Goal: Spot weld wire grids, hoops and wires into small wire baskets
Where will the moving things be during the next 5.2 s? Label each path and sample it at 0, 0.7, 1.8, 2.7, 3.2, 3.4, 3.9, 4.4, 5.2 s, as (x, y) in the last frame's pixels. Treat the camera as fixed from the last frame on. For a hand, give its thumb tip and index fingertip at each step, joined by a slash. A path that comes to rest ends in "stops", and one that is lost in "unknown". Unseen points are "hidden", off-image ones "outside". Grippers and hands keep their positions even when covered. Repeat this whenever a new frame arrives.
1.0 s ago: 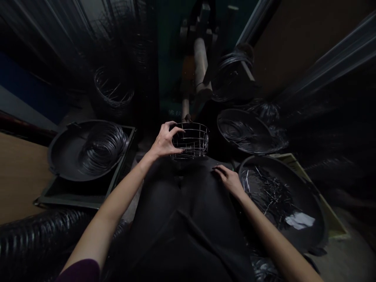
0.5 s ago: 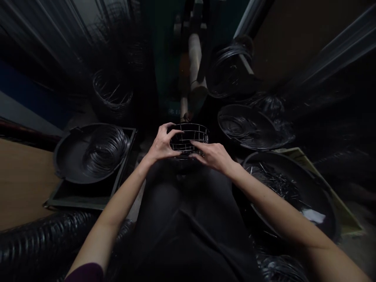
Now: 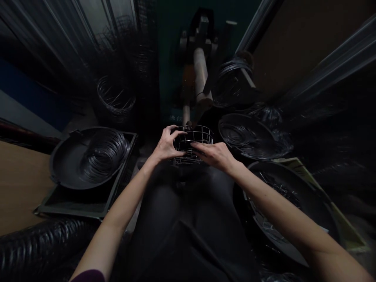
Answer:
round wire basket: (192, 144) (191, 142) (183, 135) (184, 149) (192, 154) (193, 148) (191, 144) (188, 142) (188, 134)
short wire piece: hidden hidden (259, 219) (234, 179) (191, 159) (191, 152) (191, 143) hidden hidden
left hand: (184, 153)/(185, 134) (185, 144)/(184, 125) (173, 142)/(156, 121) (177, 159)/(174, 138) (184, 162)/(184, 144) (185, 157)/(184, 139) (185, 149)/(185, 131) (186, 144)/(184, 126) (186, 131)/(182, 115)
right hand: (195, 151)/(191, 144) (202, 140)/(200, 139) (257, 216)/(261, 221) (236, 190)/(230, 178) (196, 164)/(189, 158) (196, 157)/(190, 152) (195, 147)/(190, 143) (200, 141)/(198, 140) (198, 128)/(200, 126)

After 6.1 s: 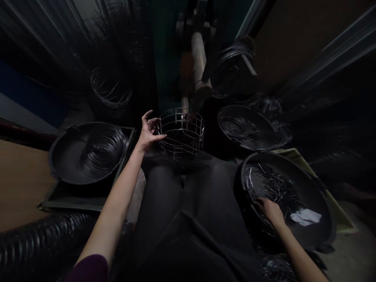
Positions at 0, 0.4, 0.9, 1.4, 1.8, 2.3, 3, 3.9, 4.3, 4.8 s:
round wire basket: (182, 134) (182, 143) (191, 148) (189, 138) (187, 138) (185, 132) (184, 126) (187, 142) (189, 141) (189, 137)
short wire piece: (258, 201) (258, 179) (189, 147) (190, 136) (189, 133) hidden hidden hidden hidden hidden
short wire piece: hidden hidden hidden hidden hidden hidden (254, 197) (206, 157) (190, 142) (189, 137)
left hand: (165, 138)/(150, 112) (174, 152)/(170, 128) (185, 156)/(184, 138) (185, 144)/(183, 127) (184, 141)/(182, 124) (184, 132)/(181, 115) (169, 139)/(160, 117) (179, 151)/(182, 133) (180, 150)/(182, 131) (181, 146)/(182, 127)
right hand: (255, 200)/(252, 201) (255, 186)/(252, 177) (193, 157)/(187, 149) (194, 143)/(188, 139) (191, 139)/(186, 134) (197, 129)/(197, 129) (248, 189)/(250, 191) (208, 159)/(206, 159) (193, 152)/(189, 142) (192, 144)/(188, 138)

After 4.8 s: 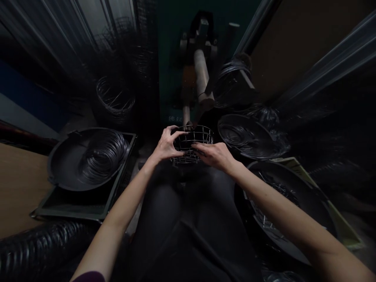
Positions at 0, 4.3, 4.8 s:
round wire basket: (192, 144) outside outside
left hand: (184, 153)/(186, 134) outside outside

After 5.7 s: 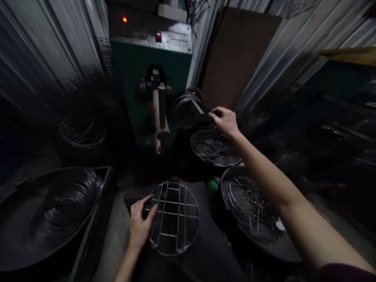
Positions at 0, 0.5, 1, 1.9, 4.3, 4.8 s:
wire hoop: hidden (189, 110) (192, 200) (176, 216) (178, 217) hidden
left hand: (154, 202)/(152, 195) (151, 202)/(150, 197) (146, 194)/(153, 179) (160, 205)/(150, 194) unknown
right hand: (208, 115)/(207, 115) (192, 99)/(193, 99) (186, 160)/(180, 160) (181, 186)/(175, 182) (193, 214)/(187, 211) (210, 237)/(204, 230)

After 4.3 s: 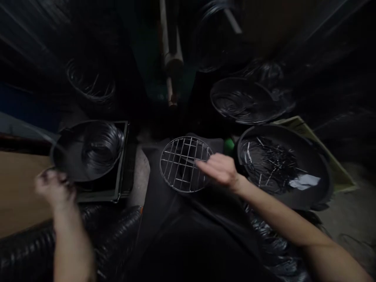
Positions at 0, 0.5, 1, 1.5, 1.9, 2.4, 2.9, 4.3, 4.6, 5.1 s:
round wire grid basket frame: (187, 164) (188, 163) (187, 162) (192, 160) (193, 158) (187, 163) (187, 162) (189, 160) (186, 159) (180, 160)
right hand: (203, 164)/(197, 161) (216, 182)/(212, 177) (213, 174)/(213, 163) (208, 186)/(212, 175) (185, 192)/(212, 174) (214, 172)/(216, 163) (208, 175)/(213, 162) (198, 193)/(210, 174) (189, 188)/(210, 172) (255, 163)/(256, 164)

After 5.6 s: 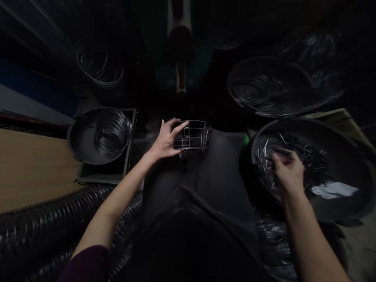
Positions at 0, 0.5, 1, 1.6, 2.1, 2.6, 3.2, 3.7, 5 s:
round wire grid basket frame: (192, 136) (189, 131) (184, 110) (183, 105) (180, 107) (181, 101) (177, 98) (172, 108) (183, 120)
short wire piece: (278, 154) (188, 136) (181, 113) (180, 105) (182, 100) hidden hidden hidden hidden
short wire piece: hidden hidden hidden hidden hidden hidden hidden (264, 176) (182, 115)
left hand: (186, 150)/(185, 120) (183, 143)/(184, 120) (174, 126)/(173, 99) (175, 118)/(172, 91) (175, 116)/(169, 91) (177, 106)/(169, 81) (165, 109)/(150, 82) (159, 119)/(134, 92) (176, 132)/(173, 110)
right hand: (269, 151)/(270, 149) (190, 144)/(187, 134) (185, 121)/(179, 116) (185, 115)/(176, 107) (187, 111)/(183, 104) (191, 93)/(195, 98) (248, 122)/(247, 122) (263, 174)/(264, 177) (185, 131)/(182, 117)

